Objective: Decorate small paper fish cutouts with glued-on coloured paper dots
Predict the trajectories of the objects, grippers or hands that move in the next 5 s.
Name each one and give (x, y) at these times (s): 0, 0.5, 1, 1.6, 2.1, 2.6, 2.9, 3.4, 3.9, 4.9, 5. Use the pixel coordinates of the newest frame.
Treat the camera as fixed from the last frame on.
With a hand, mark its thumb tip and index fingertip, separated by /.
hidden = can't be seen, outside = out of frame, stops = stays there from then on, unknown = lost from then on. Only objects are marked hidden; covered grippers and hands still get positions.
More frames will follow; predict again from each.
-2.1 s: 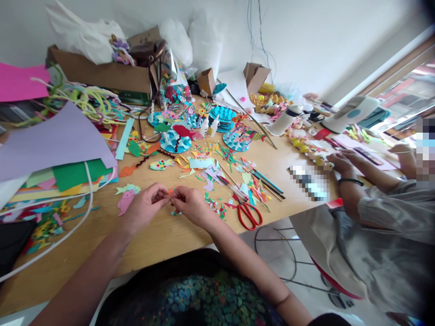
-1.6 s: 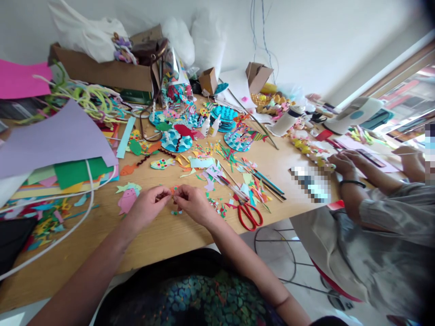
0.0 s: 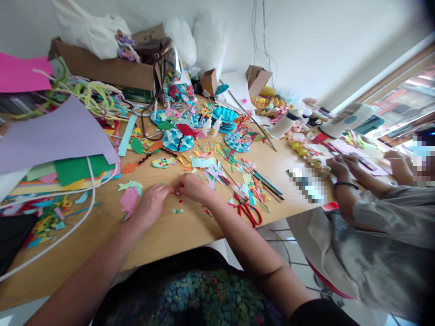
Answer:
right hand: (181, 190)/(179, 190) (179, 190)/(178, 189) (181, 189)/(177, 191) (181, 188)/(178, 189) (180, 189)/(177, 191) (185, 186)/(181, 187) (190, 182)/(186, 184) (184, 188)/(179, 189) stops

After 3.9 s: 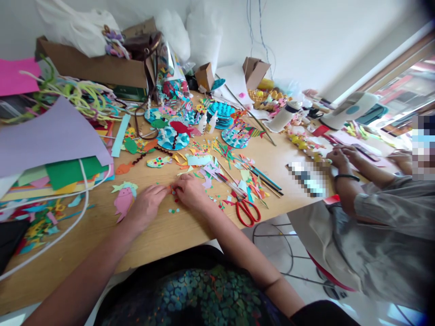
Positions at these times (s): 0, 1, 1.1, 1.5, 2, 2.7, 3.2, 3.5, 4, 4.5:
right hand: (177, 188)/(172, 191) (177, 189)/(171, 191) (178, 187)/(172, 189) (177, 186)/(172, 188) (177, 187)/(172, 189) (184, 183)/(180, 186) (177, 187)/(172, 190) stops

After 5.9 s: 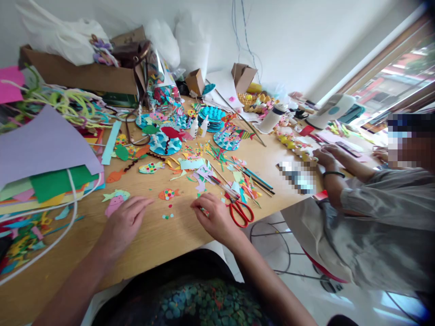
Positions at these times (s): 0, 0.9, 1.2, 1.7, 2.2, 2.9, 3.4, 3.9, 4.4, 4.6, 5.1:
left hand: (143, 208)/(154, 203) (146, 213)/(162, 204) (146, 212)/(165, 201) (151, 210)/(168, 200) stops
right hand: (197, 207)/(191, 209) (190, 232)/(184, 235) (190, 231)/(185, 235) (190, 232)/(186, 237) (190, 233)/(184, 238) (189, 233)/(185, 238) (189, 233)/(183, 238) (189, 233)/(182, 237) (177, 216)/(169, 212) (174, 211)/(169, 207) (176, 211)/(170, 209)

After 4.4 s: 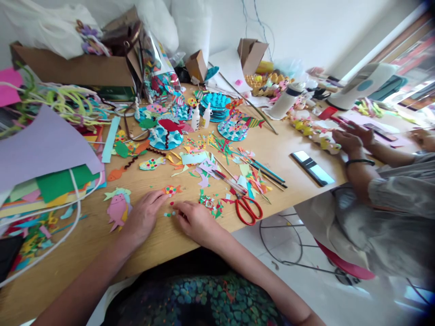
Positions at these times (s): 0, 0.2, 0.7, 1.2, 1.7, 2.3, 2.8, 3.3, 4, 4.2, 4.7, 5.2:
left hand: (152, 205)/(169, 196) (152, 206)/(168, 196) (153, 205)/(171, 197) (156, 203)/(171, 196) (157, 204)/(172, 196) (151, 207)/(168, 194) (152, 197)/(156, 187) (155, 200)/(156, 185) (157, 187)/(167, 178) (155, 186)/(162, 178) (155, 185)/(158, 178) (154, 185)/(158, 177)
right hand: (177, 214)/(170, 210) (175, 209)/(170, 205) (177, 209)/(171, 206) (178, 213)/(171, 208) (178, 213)/(171, 209) (180, 212)/(171, 206) (190, 194)/(182, 192) (182, 186)/(178, 187) (182, 185)/(179, 186) (182, 187)/(179, 188) (177, 187)/(175, 186) (174, 186)/(169, 181)

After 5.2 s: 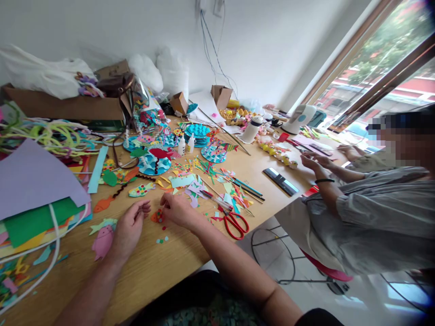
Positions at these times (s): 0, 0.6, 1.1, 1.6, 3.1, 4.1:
orange paper fish with coloured dots: (158, 216) (158, 207) (157, 207) (156, 206) (138, 191) (139, 191)
left hand: (147, 211)/(150, 202) (148, 206)/(152, 200) (150, 208)/(147, 200) (150, 207)/(147, 199) (167, 230)/(167, 240) (167, 228)/(169, 237)
right hand: (166, 210)/(160, 206) (166, 202)/(163, 197) (168, 204)/(166, 199) (166, 203)/(167, 206) (144, 186)/(144, 188) (150, 182)/(151, 180)

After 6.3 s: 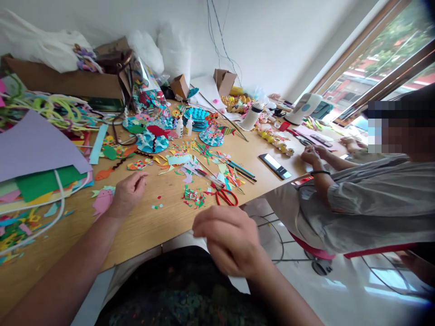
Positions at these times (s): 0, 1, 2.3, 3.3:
left hand: (144, 181)/(148, 176) (147, 184)/(151, 182) (165, 196)/(175, 193) (164, 193)/(173, 190)
right hand: (209, 225)/(194, 234) (178, 221)/(177, 224) (179, 208)/(181, 217) (175, 210)/(178, 216)

